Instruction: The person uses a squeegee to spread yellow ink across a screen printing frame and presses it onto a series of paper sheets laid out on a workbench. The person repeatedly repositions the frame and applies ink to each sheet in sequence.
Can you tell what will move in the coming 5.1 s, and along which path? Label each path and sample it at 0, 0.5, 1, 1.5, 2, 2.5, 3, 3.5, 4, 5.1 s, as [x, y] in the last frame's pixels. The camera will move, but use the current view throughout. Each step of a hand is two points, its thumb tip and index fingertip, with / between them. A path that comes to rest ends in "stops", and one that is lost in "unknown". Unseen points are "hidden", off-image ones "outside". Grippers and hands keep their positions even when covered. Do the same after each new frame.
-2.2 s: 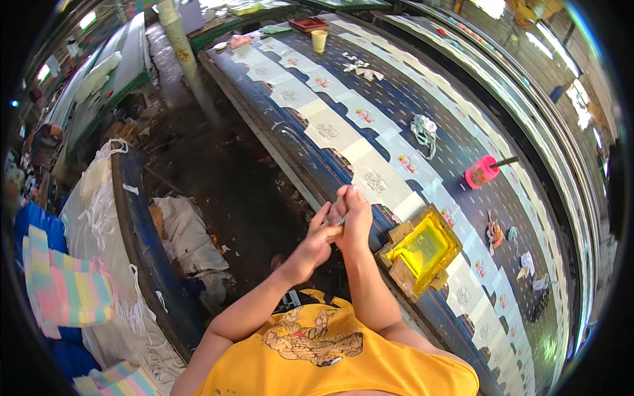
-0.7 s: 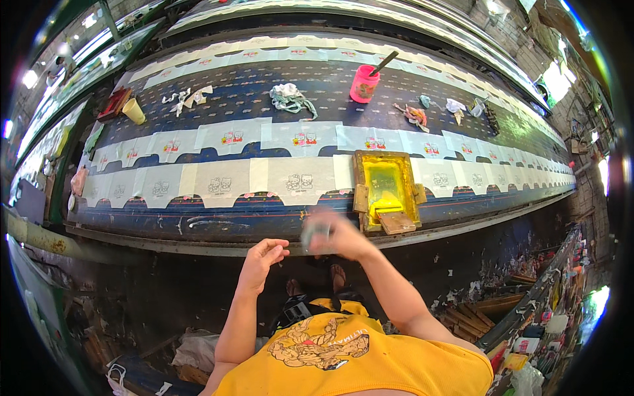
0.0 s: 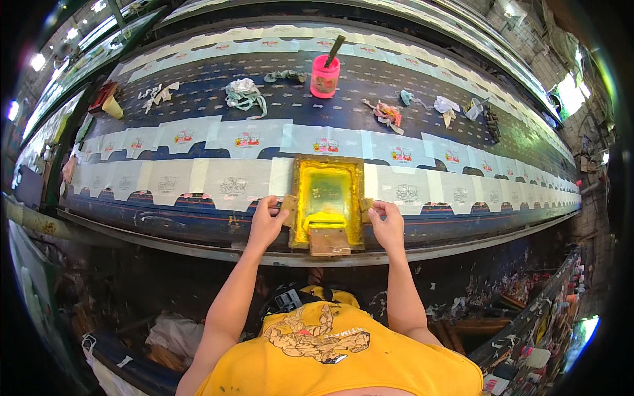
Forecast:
wooden screen printing frame with yellow ink: [328, 203] [327, 200] [238, 223] [137, 263] [99, 263] [78, 211] [77, 180] [79, 184] [82, 188] [82, 188]
wooden squeegee: [328, 241] [328, 241] [328, 241] [328, 241] [328, 241] [328, 241] [328, 241] [328, 241] [328, 241] [73, 206]
left hand: [287, 210]/[276, 199] [295, 209]/[280, 187] [209, 247]/[196, 227] [132, 291]/[118, 278] [109, 292]/[98, 286] [80, 238]/[73, 231] [72, 198]/[70, 187] [74, 193]/[74, 183] [76, 195]/[76, 184] [78, 196]/[80, 185]
right hand: [367, 212]/[374, 203] [370, 212]/[373, 202] [295, 223]/[295, 208] [178, 248]/[175, 237] [118, 239]/[114, 231] [94, 191]/[94, 184] [92, 180]/[94, 173] [89, 195]/[92, 190] [93, 198]/[95, 194] [74, 215]/[72, 207]

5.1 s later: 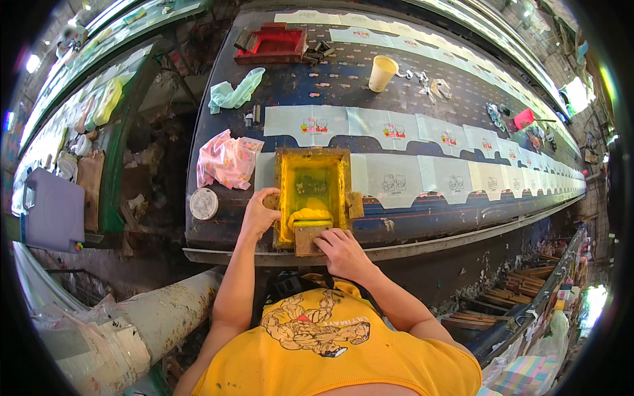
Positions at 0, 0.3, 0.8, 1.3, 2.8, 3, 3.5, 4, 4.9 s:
wooden screen printing frame with yellow ink: [313, 198] [313, 197] [313, 198] [312, 199] [386, 197] [387, 197] [389, 197] [426, 186] [450, 194]
wooden squeegee: [312, 240] [309, 229] [309, 192] [307, 217] [396, 223] [393, 217] [389, 192] [429, 202] [457, 204]
left hand: [278, 215]/[278, 193] [279, 214]/[278, 194] [281, 215]/[278, 196] [280, 214]/[276, 196] [358, 213]/[354, 196] [361, 213]/[356, 196] [362, 212]/[355, 194] [397, 205]/[391, 190] [432, 205]/[430, 190]
right hand: [324, 255]/[318, 241] [326, 237]/[317, 226] [323, 200]/[315, 190] [320, 222]/[314, 215] [408, 229]/[402, 218] [404, 223]/[400, 213] [399, 197]/[396, 190] [438, 210]/[435, 199] [463, 210]/[462, 203]

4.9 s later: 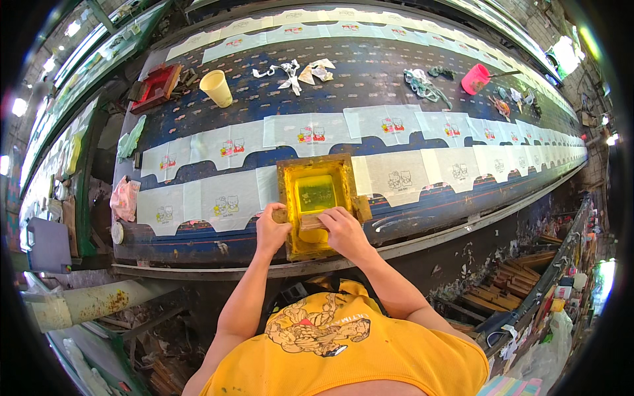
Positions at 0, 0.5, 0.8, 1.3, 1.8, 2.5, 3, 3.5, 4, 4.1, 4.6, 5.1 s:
wooden screen printing frame with yellow ink: [318, 206] [319, 205] [320, 206] [349, 198] [394, 193] [396, 192] [395, 193] [396, 193] [409, 187] [423, 181] [454, 182] [453, 182]
wooden squeegee: [314, 221] [313, 210] [311, 186] [348, 217] [401, 208] [401, 208] [406, 222] [392, 167] [411, 202] [427, 197] [463, 194] [465, 195]
left hand: [287, 223]/[282, 205] [289, 226]/[283, 209] [288, 224]/[283, 204] [317, 219]/[312, 204] [370, 211]/[364, 196] [372, 214]/[367, 195] [371, 214]/[366, 197] [371, 213]/[367, 195] [381, 209]/[376, 193] [396, 206]/[391, 189] [437, 199]/[433, 183] [436, 200]/[432, 184]
right hand: [330, 227]/[322, 219] [328, 217]/[321, 209] [324, 189]/[318, 184] [362, 223]/[355, 214] [413, 212]/[410, 205] [412, 214]/[407, 205] [418, 228]/[414, 217] [402, 170]/[399, 166] [423, 207]/[418, 198] [438, 202]/[434, 193] [470, 197]/[467, 190] [472, 198]/[469, 191]

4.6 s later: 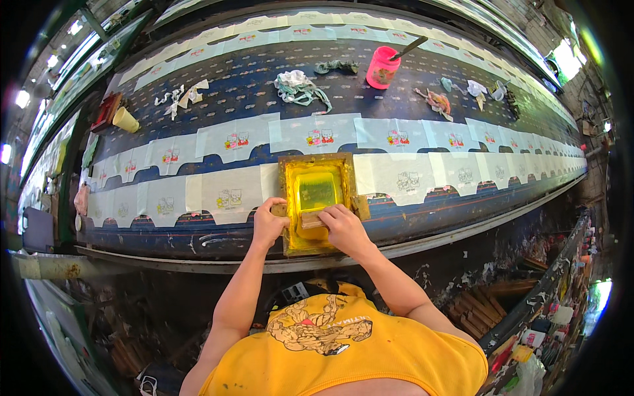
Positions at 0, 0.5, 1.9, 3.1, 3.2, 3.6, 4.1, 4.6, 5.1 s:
wooden screen printing frame with yellow ink: [319, 203] [319, 202] [399, 189] [405, 197] [405, 198] [416, 189] [465, 183] stops
wooden squeegee: [315, 220] [317, 221] [397, 204] [400, 174] [401, 177] [417, 203] [468, 193] [468, 194] [465, 189]
left hand: [287, 222]/[284, 203] [287, 223]/[285, 204] [368, 210]/[364, 191] [379, 216]/[375, 199] [379, 216]/[375, 199] [389, 211]/[385, 191] [443, 200]/[438, 184] stops
right hand: [330, 224]/[322, 215] [333, 227]/[324, 217] [411, 211]/[405, 200] [410, 180]/[407, 175] [411, 183]/[409, 178] [429, 210]/[424, 199] [475, 198]/[473, 191] [475, 198]/[472, 191] [471, 194]/[469, 186]

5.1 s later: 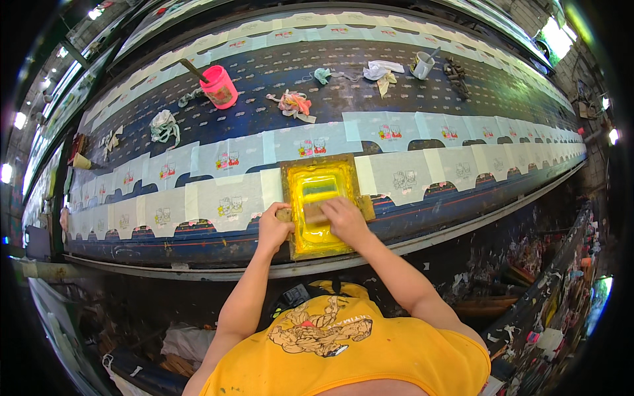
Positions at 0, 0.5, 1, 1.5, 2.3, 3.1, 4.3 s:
wooden screen printing frame with yellow ink: [323, 206] [323, 206] [381, 192] [400, 191] [402, 192] [403, 192] [457, 181]
wooden squeegee: [318, 212] [320, 226] [393, 211] [419, 206] [420, 205] [408, 173] [483, 186]
left hand: [293, 228]/[290, 209] [294, 226]/[290, 208] [351, 216]/[346, 197] [376, 211]/[371, 192] [378, 213]/[373, 194] [380, 213]/[373, 196] [443, 198]/[438, 183]
right hand: [333, 217]/[325, 207] [335, 228]/[328, 220] [397, 217]/[389, 207] [417, 213]/[412, 203] [419, 213]/[414, 204] [407, 181]/[402, 174] [474, 193]/[472, 186]

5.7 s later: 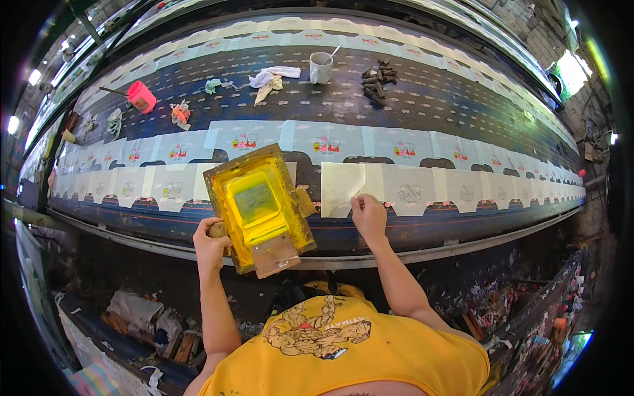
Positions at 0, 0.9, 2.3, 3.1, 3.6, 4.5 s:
wooden screen printing frame with yellow ink: [258, 207] [245, 213] [333, 205] [331, 205] [333, 207] [403, 204]
wooden squeegee: [274, 255] [274, 255] [274, 255] [331, 231] [331, 181] [435, 219]
cream printed sheet: [352, 189] [310, 176] stops
left hand: [229, 240]/[221, 220] [218, 252]/[207, 233] [298, 220]/[296, 202] [299, 220]/[297, 203] [301, 220]/[298, 204] [375, 220]/[372, 201]
right hand: [351, 203]/[356, 204] [329, 193]/[322, 191] [369, 221]/[376, 211] [341, 240]/[335, 228] [339, 191]/[335, 183] [418, 227]/[414, 217]

